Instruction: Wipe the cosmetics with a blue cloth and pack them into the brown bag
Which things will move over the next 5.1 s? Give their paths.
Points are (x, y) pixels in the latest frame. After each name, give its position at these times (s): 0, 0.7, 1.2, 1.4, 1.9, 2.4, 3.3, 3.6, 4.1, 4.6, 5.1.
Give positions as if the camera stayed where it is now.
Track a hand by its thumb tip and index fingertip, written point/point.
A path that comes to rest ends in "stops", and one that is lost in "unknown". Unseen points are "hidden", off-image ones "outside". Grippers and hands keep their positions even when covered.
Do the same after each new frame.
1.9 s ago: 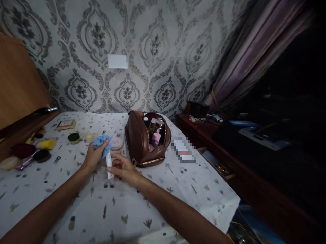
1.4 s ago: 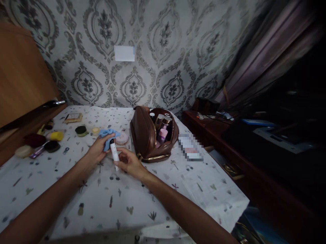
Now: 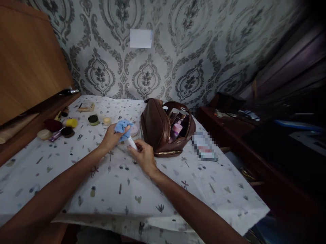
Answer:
blue cloth: (122, 128) (128, 135) (126, 138) (127, 141) (125, 143) (128, 141) (174, 150) (183, 145) (167, 144) stops
white tube with black cap: (131, 142) (135, 138) (125, 147) (127, 152) (138, 143) (142, 141) (210, 156) (228, 148) (201, 128) (173, 112) hidden
left hand: (131, 128)/(125, 133) (136, 129)/(139, 133) (134, 137)/(131, 139) (136, 143)/(132, 147) (131, 147)/(134, 148) (135, 137)/(142, 142) (191, 154)/(177, 155) (179, 139)/(183, 137) (162, 137)/(172, 132) (163, 138)/(175, 131) (163, 138)/(176, 131)
right hand: (128, 147)/(130, 147) (135, 138)/(132, 142) (137, 138)/(137, 136) (138, 138)/(137, 139) (148, 136)/(146, 135) (138, 143)/(138, 140) (201, 158)/(191, 152) (229, 149)/(208, 150) (202, 129)/(201, 124) (174, 112)/(173, 108) (169, 114)/(161, 112)

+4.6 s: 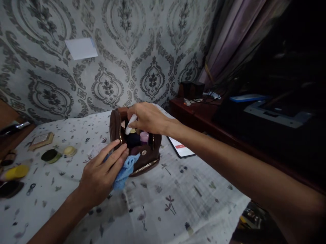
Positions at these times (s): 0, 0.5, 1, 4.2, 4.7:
blue cloth: (126, 171) (126, 171) (126, 170) hidden (35, 153)
right hand: (131, 123)/(129, 119) (129, 126)/(121, 126) (131, 128)/(123, 126) (81, 203)/(76, 207) (80, 204)/(76, 208)

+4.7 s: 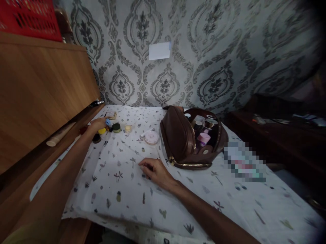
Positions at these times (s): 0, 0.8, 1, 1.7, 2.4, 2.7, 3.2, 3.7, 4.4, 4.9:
blue cloth: (108, 123) (124, 135) (127, 134) (142, 144) (149, 155) (146, 154) (144, 152) (139, 151) (139, 151) (146, 155)
amber bottle with black collar and gold cap: hidden (129, 131) (130, 137) (147, 149) (153, 157) (151, 156) (151, 154) (147, 155) (147, 158) (153, 155)
left hand: (108, 127)/(106, 123) (119, 138)/(123, 132) (123, 137)/(127, 133) (146, 147)/(143, 150) (152, 160)/(150, 156) (151, 159)/(149, 154) (151, 157)/(148, 155) (146, 150)/(137, 157) (144, 146)/(137, 153) (151, 159)/(146, 158)
right hand: (142, 167)/(138, 169) (144, 166)/(140, 166) (148, 161)/(145, 160) (150, 156)/(149, 148) (150, 155)/(152, 156) (150, 155)/(153, 156) (152, 152)/(154, 151) (151, 155)/(150, 152) stops

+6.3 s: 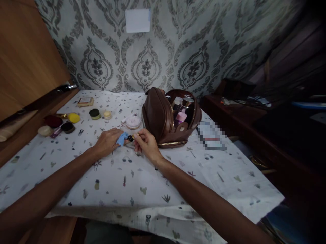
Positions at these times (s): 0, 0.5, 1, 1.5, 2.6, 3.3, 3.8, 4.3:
blue cloth: (122, 139) (124, 139) (127, 140) (121, 139) (116, 137) (116, 135) (120, 137) (148, 123)
amber bottle with black collar and gold cap: (130, 138) (133, 136) (135, 136) (129, 140) (129, 141) (127, 139) (131, 147) (175, 125)
left hand: (126, 139)/(122, 141) (127, 141)/(127, 140) (124, 142)/(128, 139) (127, 142)/(129, 141) (126, 131)/(127, 132) (125, 133)/(125, 133) (130, 138)/(132, 138) (160, 113)/(156, 131)
right hand: (133, 134)/(137, 137) (133, 133)/(134, 131) (132, 133)/(137, 137) (133, 131)/(134, 136) (125, 141)/(124, 141) (123, 146)/(130, 139) (128, 143)/(124, 142) (171, 130)/(175, 117)

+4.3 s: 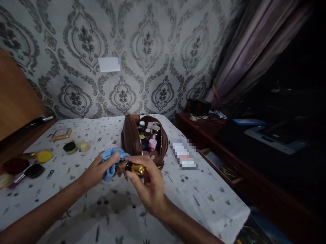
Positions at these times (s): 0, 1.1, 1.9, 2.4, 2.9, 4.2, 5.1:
blue cloth: (112, 163) (126, 152) stops
amber bottle with black collar and gold cap: (130, 167) (142, 124) (134, 121) hidden hidden hidden hidden
left hand: (121, 153)/(122, 168) (129, 148)/(134, 141) (124, 152)/(132, 141) stops
right hand: (128, 172)/(128, 161) (142, 125)/(139, 121) (134, 123)/(132, 121) (136, 128)/(130, 123) (135, 124)/(131, 122) (133, 157)/(128, 155) (136, 139)/(134, 140)

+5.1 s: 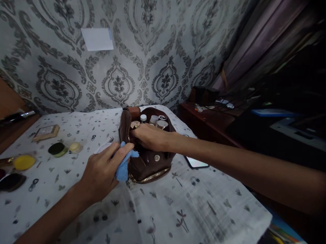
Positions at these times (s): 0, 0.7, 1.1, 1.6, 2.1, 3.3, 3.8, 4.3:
blue cloth: (125, 163) (125, 163) (124, 163) (127, 161) (45, 138) hidden hidden (42, 168)
slim gold cosmetic tube: (7, 161) (7, 161) (7, 161) (7, 161) (7, 161) hidden hidden (57, 157)
left hand: (122, 159)/(133, 145) (123, 160)/(133, 145) (123, 160)/(133, 145) (122, 164)/(133, 140) (33, 147)/(41, 135) unknown
right hand: (138, 139)/(134, 140) (141, 130)/(137, 133) (141, 131)/(137, 131) (137, 148)/(135, 150) (132, 183)/(121, 175) (83, 217)/(75, 215) (84, 214)/(75, 211) (85, 202)/(81, 197)

